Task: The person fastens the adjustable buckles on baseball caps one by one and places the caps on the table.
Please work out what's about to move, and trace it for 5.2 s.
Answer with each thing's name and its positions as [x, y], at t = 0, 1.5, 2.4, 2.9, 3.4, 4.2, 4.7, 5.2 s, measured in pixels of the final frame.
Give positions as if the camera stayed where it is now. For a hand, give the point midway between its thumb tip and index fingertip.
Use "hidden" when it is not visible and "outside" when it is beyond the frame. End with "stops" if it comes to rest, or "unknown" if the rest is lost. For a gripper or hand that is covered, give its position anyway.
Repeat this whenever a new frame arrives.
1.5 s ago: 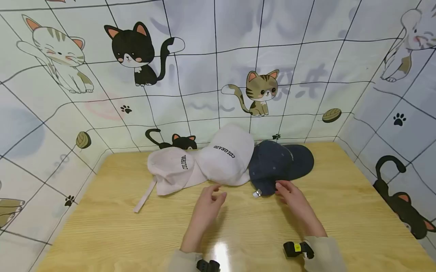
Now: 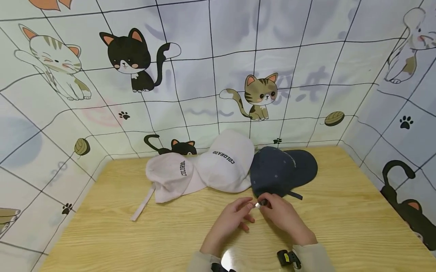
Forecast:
navy blue baseball cap: [279, 171] [275, 165] [257, 177] [260, 178] [260, 179] [253, 184] [247, 179] [257, 190]
left hand: [254, 201] [244, 191] [236, 197] [244, 204] [245, 202] [215, 187] [206, 190] [221, 200]
right hand: [261, 204] [274, 187] [252, 199] [253, 200] [252, 200] [241, 218] [263, 187] [289, 178]

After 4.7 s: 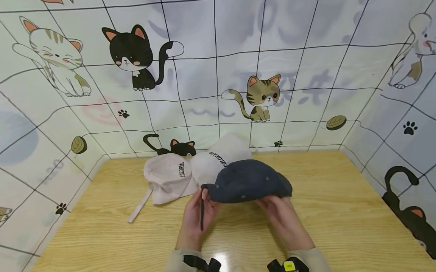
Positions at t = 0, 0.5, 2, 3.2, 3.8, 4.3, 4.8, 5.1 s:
navy blue baseball cap: [248, 181] [258, 192] [231, 185] [209, 184] [216, 180] [222, 179] stops
left hand: [205, 192] [221, 202] [216, 184] [191, 178] [224, 188] [236, 202] unknown
right hand: [265, 190] [291, 181] [261, 186] [229, 232] [242, 204] [254, 194] [256, 192] [257, 192]

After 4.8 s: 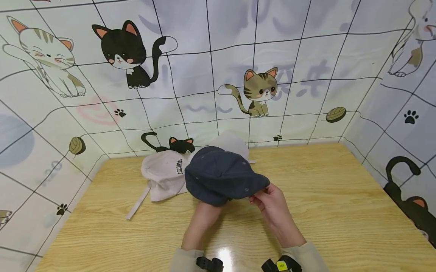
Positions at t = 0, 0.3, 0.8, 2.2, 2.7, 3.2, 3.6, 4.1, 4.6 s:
navy blue baseball cap: [221, 175] [222, 176] [217, 170] stops
right hand: [255, 188] [256, 187] [252, 188] [254, 188] [246, 186] [245, 188] [250, 184] stops

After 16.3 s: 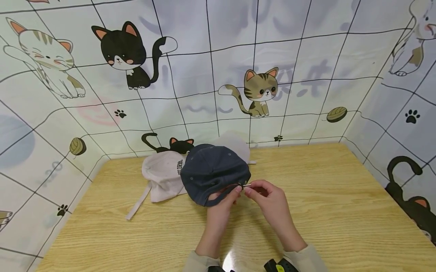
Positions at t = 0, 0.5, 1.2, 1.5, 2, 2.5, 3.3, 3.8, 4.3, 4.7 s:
left hand: [242, 187] [244, 188] [245, 197] [245, 197] [244, 195] [241, 195] [239, 195] [240, 195] [230, 185] [213, 178]
right hand: [249, 189] [249, 190] [244, 196] [244, 197] [242, 195] [242, 195] [240, 195] [242, 196] [247, 192] [248, 190]

